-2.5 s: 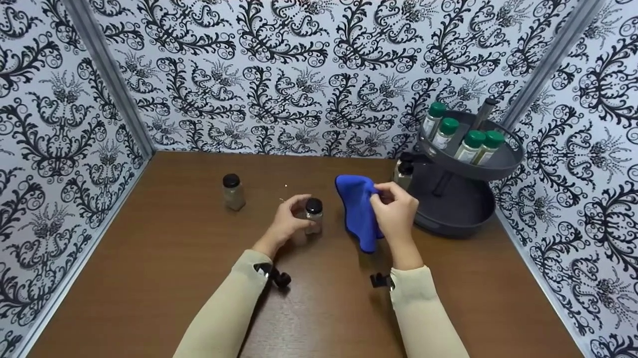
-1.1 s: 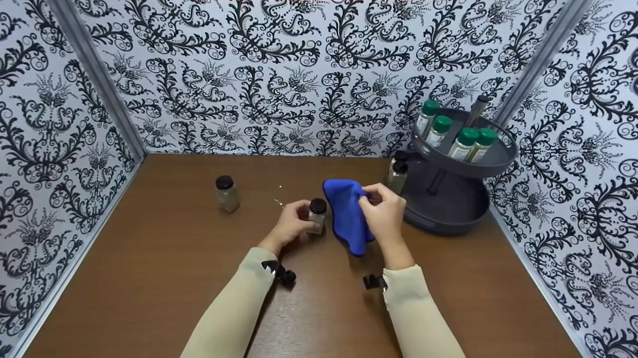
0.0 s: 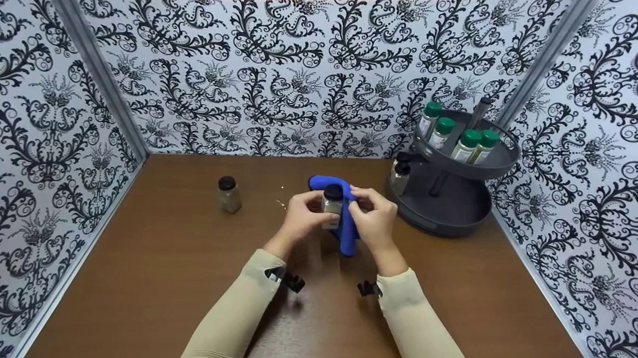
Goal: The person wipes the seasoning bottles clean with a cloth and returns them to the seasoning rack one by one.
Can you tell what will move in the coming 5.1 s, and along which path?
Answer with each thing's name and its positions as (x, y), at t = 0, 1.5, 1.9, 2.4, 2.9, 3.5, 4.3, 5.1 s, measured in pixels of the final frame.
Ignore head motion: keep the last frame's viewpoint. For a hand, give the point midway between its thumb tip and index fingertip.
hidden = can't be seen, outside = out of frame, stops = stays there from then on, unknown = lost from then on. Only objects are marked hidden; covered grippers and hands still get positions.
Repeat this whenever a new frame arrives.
black-capped glass seasoning bottle: (332, 206) (328, 203) (329, 204) (327, 202) (319, 195) (322, 197) (330, 203) (328, 202)
blue cloth: (346, 216) (342, 215) (344, 214) (340, 223) (321, 242) (323, 240) (343, 215) (339, 223)
left hand: (338, 209) (334, 206) (336, 207) (334, 205) (327, 199) (329, 200) (336, 206) (334, 205)
right hand: (353, 200) (351, 200) (352, 197) (346, 201) (335, 215) (338, 211) (351, 198) (346, 203)

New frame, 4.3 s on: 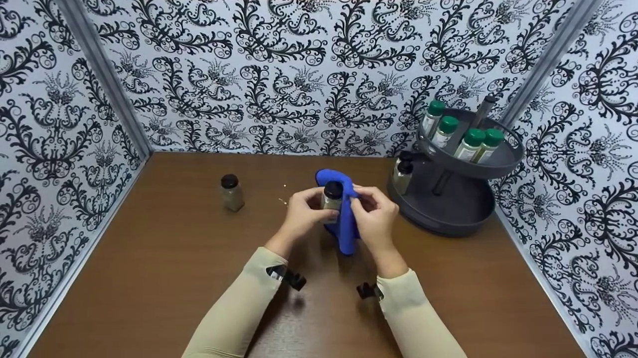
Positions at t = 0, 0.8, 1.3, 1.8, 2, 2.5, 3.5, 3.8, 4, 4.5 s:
black-capped glass seasoning bottle: (332, 202) (330, 201) (322, 192) (320, 191) (320, 190) (333, 201) (325, 194) (320, 190) (321, 190) (324, 193)
blue cloth: (345, 214) (341, 222) (326, 233) (322, 235) (324, 234) (346, 218) (330, 233) (321, 240) (321, 239) (329, 232)
left hand: (338, 205) (336, 203) (330, 194) (328, 193) (329, 194) (339, 204) (333, 197) (327, 192) (327, 193) (332, 196)
right hand: (353, 197) (349, 201) (339, 209) (336, 213) (338, 210) (354, 198) (343, 208) (336, 214) (337, 214) (342, 207)

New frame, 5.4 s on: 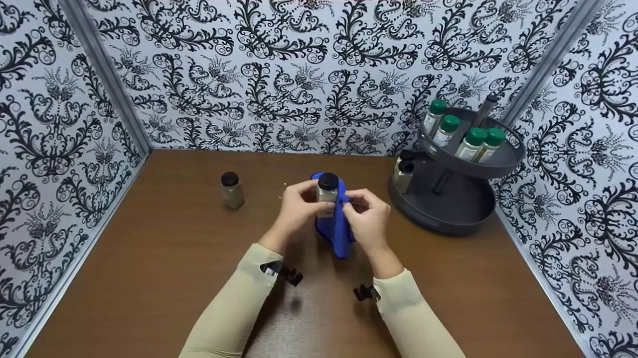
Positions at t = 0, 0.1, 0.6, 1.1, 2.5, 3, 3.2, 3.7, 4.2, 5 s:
black-capped glass seasoning bottle: (327, 194) (323, 190) (314, 187) (331, 204) (313, 210) (319, 215) (319, 213) (335, 206) (333, 199) (326, 190)
blue cloth: (337, 224) (332, 226) (320, 234) (346, 217) (353, 209) (352, 211) (351, 211) (350, 216) (343, 223) (333, 229)
left hand: (334, 196) (330, 193) (323, 191) (337, 207) (317, 210) (320, 219) (323, 217) (338, 210) (337, 202) (331, 192)
right hand: (346, 202) (341, 204) (333, 211) (351, 198) (373, 191) (371, 193) (369, 194) (360, 195) (352, 199) (345, 204)

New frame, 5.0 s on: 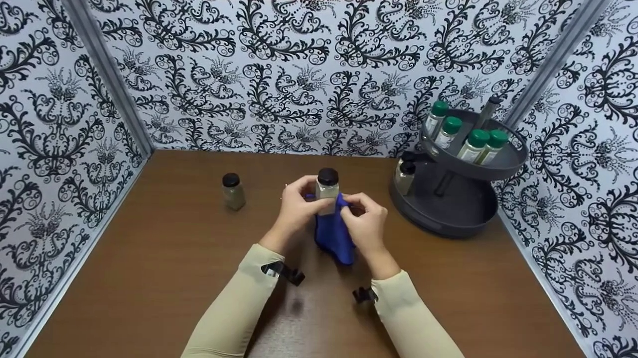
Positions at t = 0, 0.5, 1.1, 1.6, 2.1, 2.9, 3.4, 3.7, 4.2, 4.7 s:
black-capped glass seasoning bottle: (327, 191) (339, 201) (327, 190) (326, 189) (337, 200) (324, 190) (325, 190) (334, 198) (337, 202) (319, 186)
blue cloth: (334, 231) (352, 218) (334, 229) (329, 234) (350, 220) (330, 228) (328, 233) (344, 224) (350, 219) (323, 231)
left hand: (332, 194) (344, 203) (332, 194) (331, 192) (341, 203) (331, 192) (331, 193) (340, 201) (342, 203) (325, 188)
right hand: (346, 206) (361, 196) (346, 206) (344, 210) (358, 199) (343, 208) (343, 209) (355, 201) (357, 198) (339, 212)

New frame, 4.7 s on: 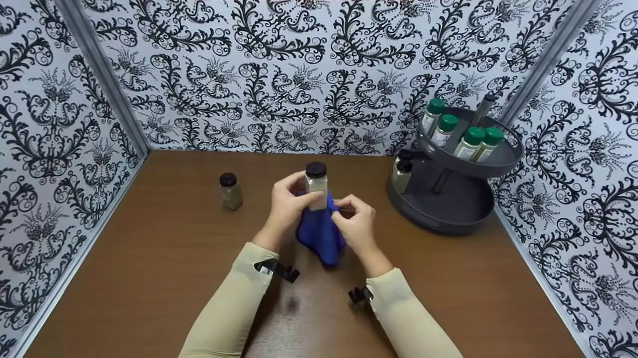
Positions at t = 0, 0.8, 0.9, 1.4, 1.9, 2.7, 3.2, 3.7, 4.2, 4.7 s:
black-capped glass seasoning bottle: (316, 185) (334, 200) (335, 201) (335, 202) (317, 187) (337, 201) (323, 206) (318, 212) stops
blue cloth: (320, 230) (345, 223) (347, 222) (347, 221) (323, 230) (348, 220) (350, 208) stops
left hand: (322, 187) (339, 200) (341, 202) (341, 203) (324, 188) (341, 203) (325, 210) (320, 215) (320, 212) (322, 217)
right hand: (336, 211) (353, 200) (355, 198) (355, 198) (335, 210) (356, 198) (370, 192) (376, 189) (374, 189) (370, 191)

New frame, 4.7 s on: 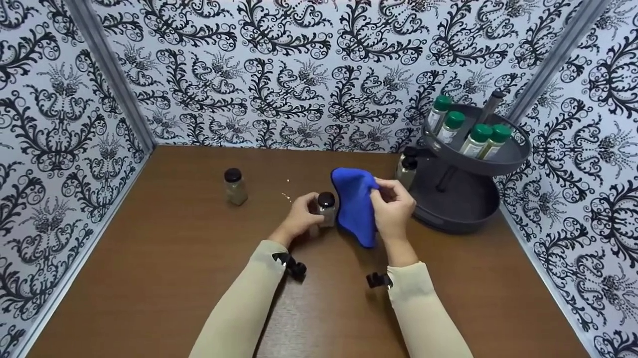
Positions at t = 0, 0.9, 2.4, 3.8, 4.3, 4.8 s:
black-capped glass seasoning bottle: (326, 209) (333, 199) (336, 196) (345, 201) (337, 195) (334, 191)
blue cloth: (355, 204) (344, 221) (343, 224) (355, 220) (343, 230) (337, 233)
left hand: (326, 213) (338, 202) (341, 200) (351, 205) (344, 197) (340, 194)
right hand: (375, 188) (352, 199) (355, 197) (363, 193) (354, 200) (351, 204)

